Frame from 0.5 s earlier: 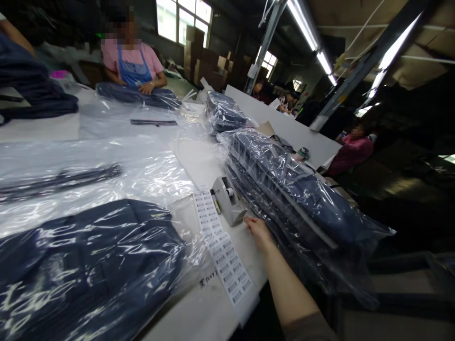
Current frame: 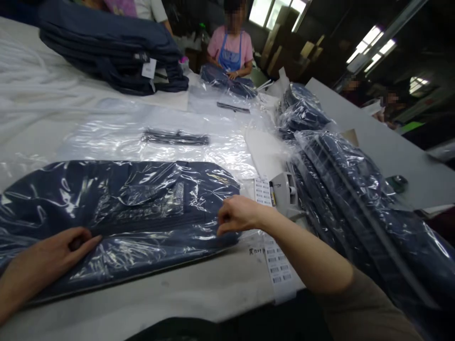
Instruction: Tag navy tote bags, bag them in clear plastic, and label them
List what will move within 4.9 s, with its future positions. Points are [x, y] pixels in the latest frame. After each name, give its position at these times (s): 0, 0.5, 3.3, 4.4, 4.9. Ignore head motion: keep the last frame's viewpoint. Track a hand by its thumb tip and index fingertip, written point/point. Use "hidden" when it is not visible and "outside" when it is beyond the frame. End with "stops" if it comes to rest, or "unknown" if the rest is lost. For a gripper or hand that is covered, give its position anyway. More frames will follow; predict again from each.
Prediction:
navy tote bag in clear plastic: [124, 218] [107, 220] hidden [126, 220] [110, 218]
right hand: [218, 235]/[222, 228] [177, 244]/[176, 213] [268, 206]/[271, 215] [95, 338]/[123, 320] [180, 228]/[186, 226]

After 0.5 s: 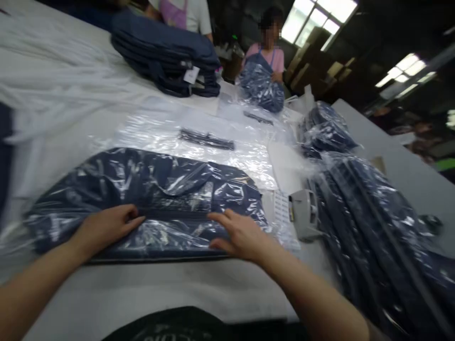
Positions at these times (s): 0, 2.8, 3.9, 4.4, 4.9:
navy tote bag in clear plastic: [153, 206] hidden [164, 208] [151, 204] [239, 154]
right hand: [213, 239]/[211, 211] [295, 221]/[296, 231] [143, 307]/[157, 299] [209, 225]/[211, 225] [283, 142]/[302, 134]

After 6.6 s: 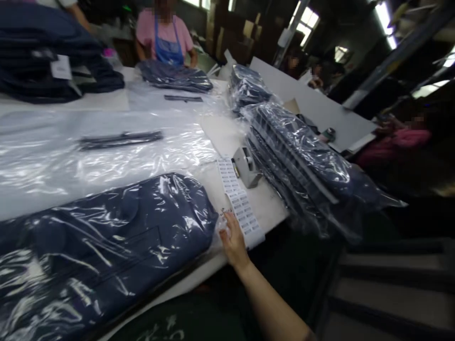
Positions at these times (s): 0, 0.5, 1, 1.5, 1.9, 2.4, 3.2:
navy tote bag in clear plastic: [116, 247] [162, 217] [162, 217] [162, 217] [162, 217] [162, 217] [39, 286]
strip of barcode labels: [238, 199] [238, 207] [241, 200] [240, 192] [236, 197] [226, 191] [226, 191]
small white barcode label: hidden hidden hidden [253, 212] [260, 226] [150, 211] [88, 235]
right hand: [223, 227]/[226, 212] [263, 237]/[271, 228] [266, 230]/[267, 216] [255, 222]/[253, 218] [265, 226]/[264, 229] [163, 207]/[169, 190] [95, 231]/[95, 220]

